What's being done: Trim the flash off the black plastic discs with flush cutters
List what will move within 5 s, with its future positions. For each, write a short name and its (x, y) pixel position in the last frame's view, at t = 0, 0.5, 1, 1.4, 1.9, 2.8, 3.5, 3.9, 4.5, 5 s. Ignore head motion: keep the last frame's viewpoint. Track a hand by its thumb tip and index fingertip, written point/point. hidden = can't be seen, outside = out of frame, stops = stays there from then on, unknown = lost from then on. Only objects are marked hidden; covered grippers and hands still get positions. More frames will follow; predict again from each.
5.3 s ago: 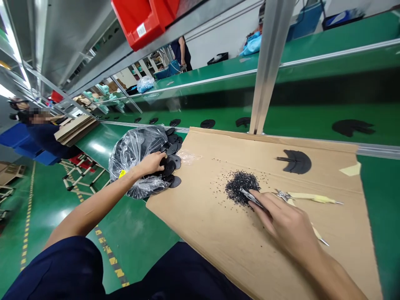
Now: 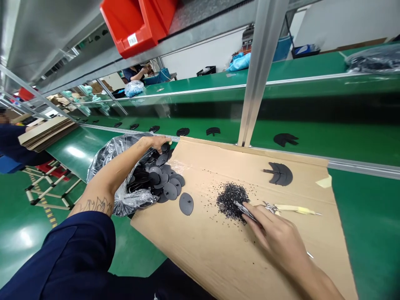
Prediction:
small bunch of black oval discs: hidden hidden (165, 148) (165, 153) (184, 153) (193, 161) stops
left hand: (160, 154)/(170, 144) (160, 156)/(167, 148) (161, 155)/(167, 147) (164, 153)/(162, 148) (185, 146)/(183, 143) (176, 155)/(175, 149) (176, 183)/(178, 179) (136, 198)/(150, 174) (136, 191)/(135, 176) (114, 181)/(118, 186)
right hand: (250, 214)/(242, 204) (251, 215)/(242, 204) (251, 215)/(241, 205) (250, 215)/(241, 204) (249, 215)/(240, 204) (247, 215)/(240, 205) (243, 215)/(238, 205) (240, 216)/(236, 206) stops

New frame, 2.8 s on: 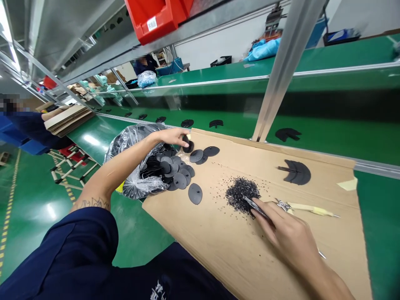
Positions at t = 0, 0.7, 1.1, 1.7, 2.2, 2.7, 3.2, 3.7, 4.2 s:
black crescent plastic piece: (258, 208) (255, 209) (252, 208) (253, 209) (252, 211) (253, 210) (257, 210) (268, 213) (280, 206)
clear plastic bag of black discs: (136, 159) (136, 159) (135, 155) (136, 154) (135, 150) (135, 154) (136, 159) stops
left hand: (188, 147)/(187, 141) (186, 174)/(188, 171) (148, 185)/(161, 164) (149, 178)/(147, 165) (129, 167)/(133, 172) (149, 182)/(146, 179) (185, 155)/(182, 150) (192, 134)/(190, 129) (205, 148)/(205, 149)
right hand: (258, 210)/(251, 200) (254, 210)/(250, 200) (251, 210)/(247, 201) (250, 210)/(245, 198) (250, 212)/(244, 199) (252, 210)/(245, 198) (257, 211)/(249, 200) (265, 210)/(257, 198) (265, 203)/(262, 204)

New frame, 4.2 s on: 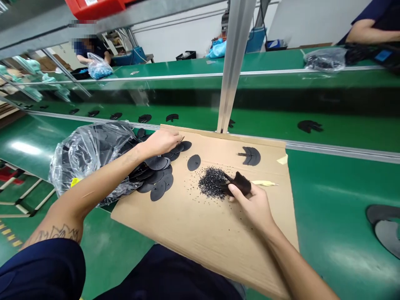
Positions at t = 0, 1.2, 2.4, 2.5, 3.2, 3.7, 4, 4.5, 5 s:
black crescent plastic piece: (240, 182) (240, 185) (230, 192) (231, 191) (227, 194) (222, 194) (219, 196) (221, 196) (219, 194)
black oval plastic disc: (194, 163) (203, 161) (219, 194) (219, 193) (219, 196) (218, 195) (216, 195) (217, 199) (216, 195)
left hand: (176, 140)/(176, 142) (201, 157)/(207, 158) (209, 186)/(221, 186) (208, 185)/(221, 183) (215, 188)/(204, 194) (218, 195)/(220, 187) (217, 195)/(219, 188) (214, 193)/(221, 182) (216, 193)/(221, 180)
right hand: (229, 183)/(228, 184) (231, 182)/(228, 176) (221, 190)/(221, 191) (222, 189)/(222, 192) (218, 193)/(219, 197) (219, 197)/(220, 194) (221, 197)/(218, 195) (216, 197)/(222, 202) (219, 195)/(219, 199)

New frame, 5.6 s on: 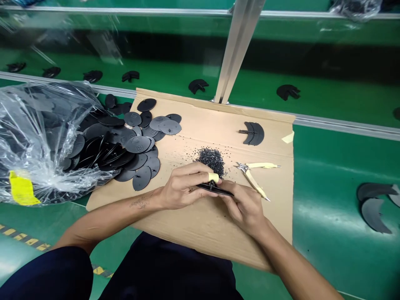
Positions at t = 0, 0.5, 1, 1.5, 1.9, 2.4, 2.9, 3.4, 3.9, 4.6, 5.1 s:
yellow-handled flush cutters: (251, 172) (251, 172) (250, 169) (233, 180) (232, 182) (233, 182) (231, 178) (235, 187) (238, 182) (229, 188) (228, 183)
black crescent plastic piece: (216, 189) (216, 188) (203, 164) (209, 175) (208, 178) (209, 178) (208, 179) (208, 177) (208, 180) (210, 188) (207, 180)
black oval plastic disc: (212, 189) (212, 188) (200, 165) (206, 175) (205, 178) (206, 178) (206, 180) (207, 176) (206, 181) (209, 189) (205, 181)
left hand: (217, 189)/(227, 178) (218, 194)/(223, 181) (206, 160)/(208, 154) (212, 177)/(215, 169) (214, 183)/(215, 176) (214, 184)/(215, 176) (213, 184)/(219, 174) (210, 179)/(207, 169) (207, 176)/(216, 174) (209, 184)/(218, 181) (210, 183)/(211, 179)
right hand: (220, 190)/(213, 187) (219, 190)/(212, 189) (246, 176)/(248, 162) (228, 183)/(225, 167) (226, 184)/(223, 171) (227, 184)/(224, 172) (228, 179)/(228, 170) (223, 185)/(226, 179) (235, 182)/(230, 172) (235, 181)/(223, 176) (232, 180)/(224, 173)

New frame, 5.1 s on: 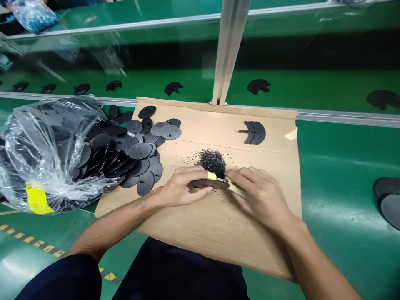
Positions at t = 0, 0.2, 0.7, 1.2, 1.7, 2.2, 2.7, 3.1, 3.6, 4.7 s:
yellow-handled flush cutters: (231, 185) (242, 179) (246, 188) (250, 165) (253, 165) (256, 161) (259, 157) (265, 164) stops
black crescent plastic piece: (209, 183) (207, 176) (214, 188) (192, 97) (141, 80) (131, 87) stops
black oval plastic disc: (207, 184) (205, 177) (213, 188) (191, 97) (141, 80) (131, 87) stops
black crescent plastic piece: (114, 85) (114, 85) (114, 85) (114, 85) (114, 85) (109, 55) (68, 43) (228, 186) (249, 178) (226, 178)
black oval plastic disc: hidden hidden hidden hidden hidden hidden hidden (168, 132) (195, 143) (214, 181)
left hand: (212, 186)/(213, 182) (210, 180)/(210, 175) (212, 180)/(218, 184) (185, 94)/(188, 97) (142, 78)/(139, 75) (119, 77)/(113, 73) (149, 100)/(157, 100) (204, 162)/(206, 164) (190, 143)/(196, 140) (213, 172)/(215, 168)
right hand: (234, 182)/(225, 176) (232, 181)/(229, 170) (234, 184)/(232, 183) (243, 166)/(242, 155) (248, 164)/(247, 153) unknown

